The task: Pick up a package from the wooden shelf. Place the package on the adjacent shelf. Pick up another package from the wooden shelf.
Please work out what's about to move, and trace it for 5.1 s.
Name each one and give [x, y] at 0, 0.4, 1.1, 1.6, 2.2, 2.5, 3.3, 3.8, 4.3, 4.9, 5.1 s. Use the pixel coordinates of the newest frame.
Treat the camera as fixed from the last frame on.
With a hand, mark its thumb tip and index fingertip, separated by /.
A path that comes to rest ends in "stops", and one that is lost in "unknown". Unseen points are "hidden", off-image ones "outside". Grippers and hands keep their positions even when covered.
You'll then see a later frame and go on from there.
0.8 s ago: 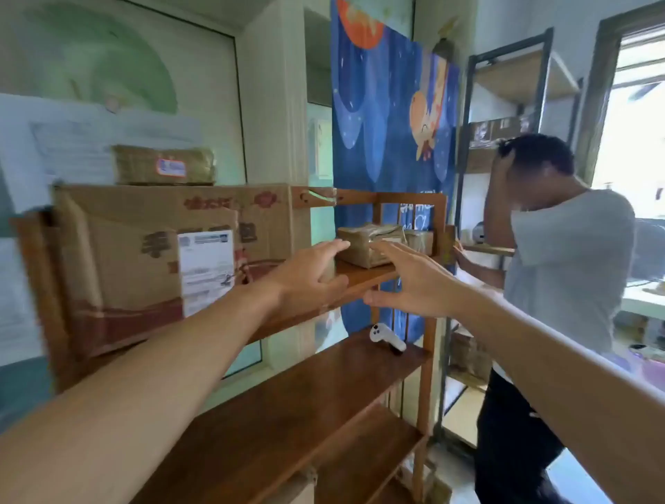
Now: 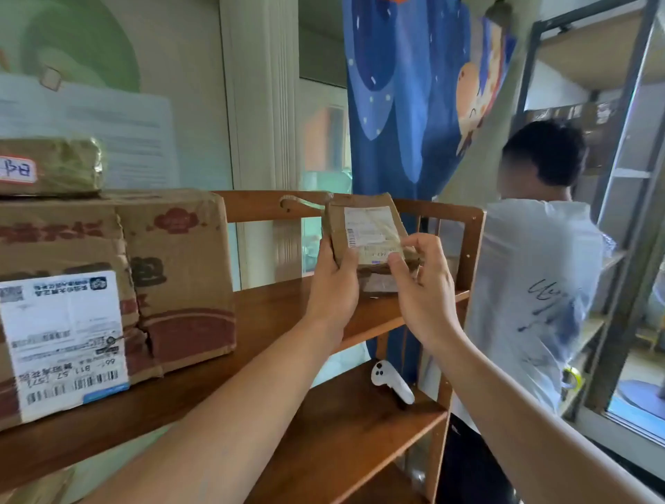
crumpled brown taped package: [367, 233] [96, 353] hidden hidden hidden hidden hidden hidden hidden hidden hidden
left hand: [350, 241]/[342, 222] outside unknown
right hand: [391, 253]/[399, 243] [131, 495]/[223, 367] unknown

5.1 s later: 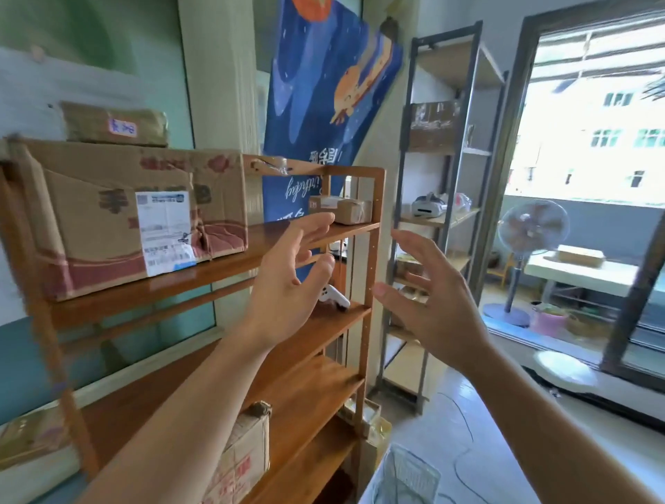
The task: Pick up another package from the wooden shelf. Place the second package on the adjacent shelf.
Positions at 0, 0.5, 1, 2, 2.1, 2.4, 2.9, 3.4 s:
flat cardboard box with red-printed tape: [339, 210] [341, 202] [366, 202] hidden hidden hidden hidden hidden
left hand: [328, 253]/[331, 217] [347, 197]/[340, 191] [352, 197]/[354, 199] unknown
right hand: [372, 284]/[388, 229] [355, 197]/[367, 190] [375, 198]/[385, 197] unknown

